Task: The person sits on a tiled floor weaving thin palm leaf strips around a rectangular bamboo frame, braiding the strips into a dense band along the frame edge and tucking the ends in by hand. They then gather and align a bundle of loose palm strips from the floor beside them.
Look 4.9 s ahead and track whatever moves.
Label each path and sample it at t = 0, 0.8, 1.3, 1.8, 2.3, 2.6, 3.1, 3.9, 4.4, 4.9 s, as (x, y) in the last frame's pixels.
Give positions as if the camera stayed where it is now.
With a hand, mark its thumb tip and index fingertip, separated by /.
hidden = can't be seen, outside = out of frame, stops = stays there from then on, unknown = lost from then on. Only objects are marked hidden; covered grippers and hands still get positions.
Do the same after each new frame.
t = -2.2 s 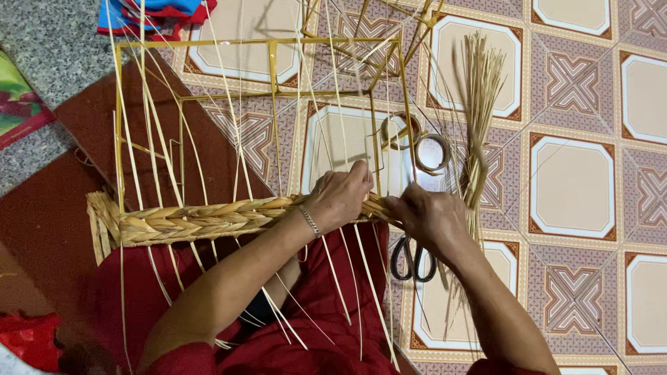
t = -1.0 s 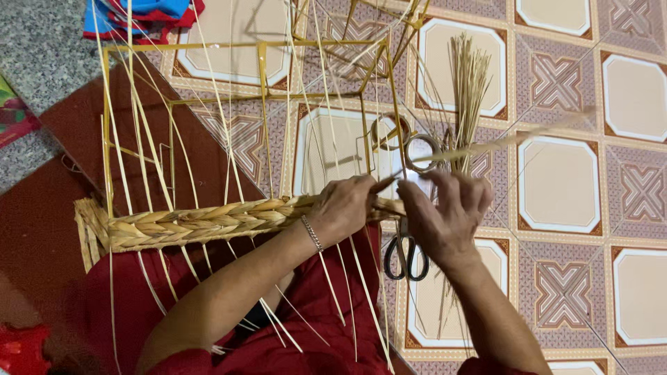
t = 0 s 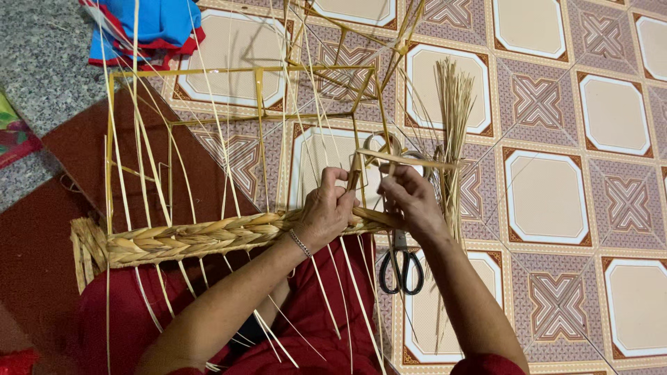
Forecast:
left hand: (352, 193)/(345, 176) (377, 206)/(372, 201) (372, 198)/(366, 198) (366, 207)/(374, 204) (373, 223)/(385, 216) (379, 205)/(378, 208) (373, 192)/(367, 187) (385, 205)/(380, 206) (381, 201)/(390, 183) (395, 217)/(400, 211)
right hand: (387, 183)/(386, 181) (390, 205)/(398, 197) (387, 212)/(394, 219) (430, 227)/(424, 218) (417, 235)/(416, 232) (414, 191)/(418, 192) (408, 184)/(402, 190) (399, 206)/(415, 210) (416, 230)/(422, 225) (449, 192)/(444, 203)

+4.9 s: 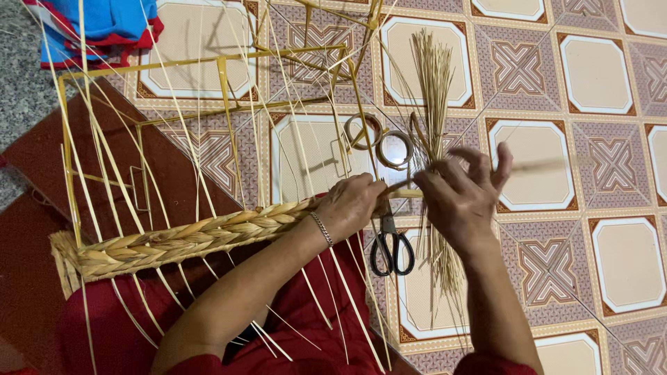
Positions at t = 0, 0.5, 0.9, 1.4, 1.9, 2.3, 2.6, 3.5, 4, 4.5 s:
rectangular basket frame with braided palm band: (221, 179) (227, 177) (231, 149) (211, 179) (215, 178) (208, 186) (197, 184) (197, 170) (197, 161) (204, 174)
left hand: (375, 199)/(380, 193) (380, 186)/(374, 172) (373, 176)/(376, 175) (54, 227)/(15, 218) (66, 233)/(84, 243) (48, 245)/(63, 254) (38, 244)/(66, 248) unknown
right hand: (423, 169)/(419, 180) (381, 157)/(372, 156) (386, 132)/(377, 129) (437, 169)/(427, 173) (430, 149)/(419, 154) (440, 160)/(440, 157) (495, 194)/(479, 189) (469, 208)/(471, 215) (474, 195)/(483, 198) (463, 201)/(466, 192)

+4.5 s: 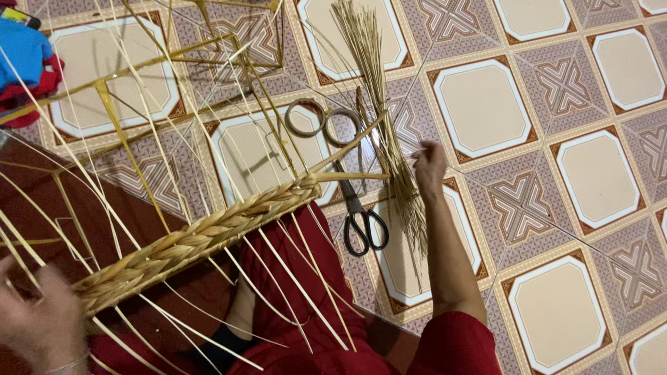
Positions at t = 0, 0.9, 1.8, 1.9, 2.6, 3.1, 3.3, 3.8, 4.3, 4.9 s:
single thin palm strip: hidden hidden hidden hidden (406, 169) (455, 125) (443, 123) (395, 192) (423, 205) (351, 214)
left hand: (54, 282)/(32, 270) (199, 234)/(190, 223) (195, 234)/(188, 225) (195, 235)/(188, 225) (195, 235)/(187, 225) (195, 236)/(187, 226) (198, 233)/(188, 221) (321, 176)/(319, 169) (347, 144)/(341, 144) (351, 142)/(378, 99)
right hand: (420, 150)/(420, 141) (442, 142)/(440, 138) (388, 176)/(415, 157) (392, 175)/(415, 159) (399, 152)/(400, 155) (454, 123)/(452, 125) (442, 125)/(444, 119) (397, 170)/(396, 169) (451, 188)/(449, 185) (336, 183)/(333, 184)

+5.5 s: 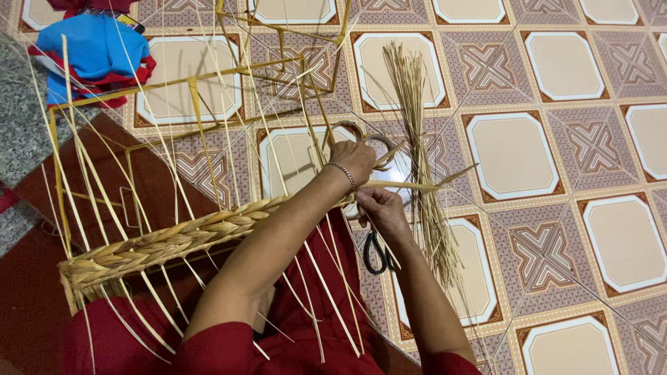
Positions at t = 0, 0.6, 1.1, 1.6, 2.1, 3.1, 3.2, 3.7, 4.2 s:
left hand: (363, 165)/(361, 165) (365, 170)/(362, 170) (351, 180)/(348, 184) (342, 194)/(345, 183) (341, 195)/(346, 184) (335, 141)/(322, 123) (328, 154)/(318, 137) (311, 207)/(312, 207) (217, 221)/(240, 221)
right hand: (360, 195)/(358, 198) (365, 210)/(365, 209) (366, 184)/(363, 183) (356, 169)/(355, 170) (364, 166)/(367, 163) (343, 153)/(339, 159) (344, 154)/(344, 163) (346, 154)/(350, 165) (352, 179)/(342, 169)

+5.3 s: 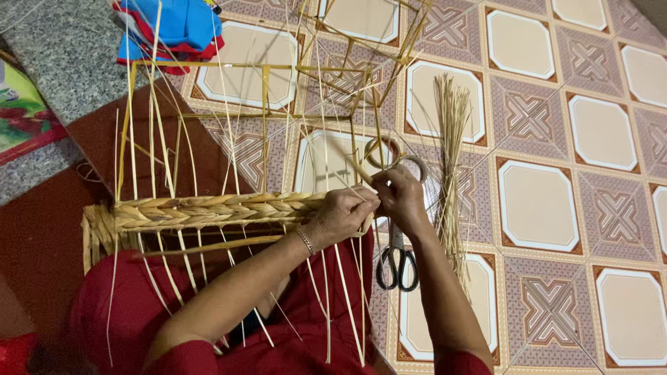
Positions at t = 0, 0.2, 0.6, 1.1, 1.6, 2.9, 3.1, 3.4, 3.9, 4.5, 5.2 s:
left hand: (375, 199)/(374, 201) (349, 189)/(352, 174) (328, 206)/(324, 210) (317, 234)/(314, 221) (346, 186)/(345, 187) (303, 195)/(299, 197) (298, 203)/(295, 209) (300, 218)/(295, 205) (331, 173)/(331, 171) (343, 189)/(342, 194) (300, 191)/(290, 194)
right hand: (378, 188)/(376, 184) (376, 191)/(371, 184) (376, 182)/(378, 184) (361, 185)/(366, 174) (373, 187)/(371, 187) (365, 182)/(363, 184) (366, 181)/(366, 180) (353, 185)/(354, 169) (358, 183)/(352, 185) (351, 181)/(349, 180) (348, 180)/(352, 179)

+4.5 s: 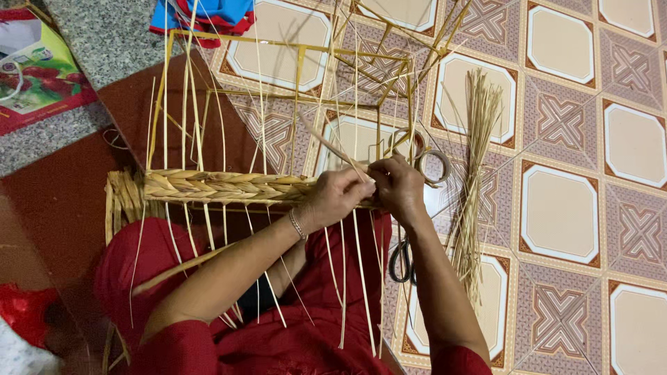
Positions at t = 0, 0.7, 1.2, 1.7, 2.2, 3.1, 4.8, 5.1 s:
rectangular basket frame with braided palm band: (279, 141) (280, 140) (290, 131) (284, 111) (242, 108) (636, 98) hidden hidden
left hand: (369, 179)/(366, 184) (323, 178)/(313, 180) (170, 146)/(139, 131) (153, 147)/(172, 157) (111, 169)/(135, 170) (185, 95)/(196, 84) (174, 132)/(184, 133) (167, 140)/(175, 140)
right hand: (376, 172)/(374, 171) (373, 171)/(377, 170) (431, 183)/(430, 177) (421, 155)/(414, 156) (389, 125)/(381, 125) outside (418, 125)/(424, 118) (298, 166)/(296, 159)

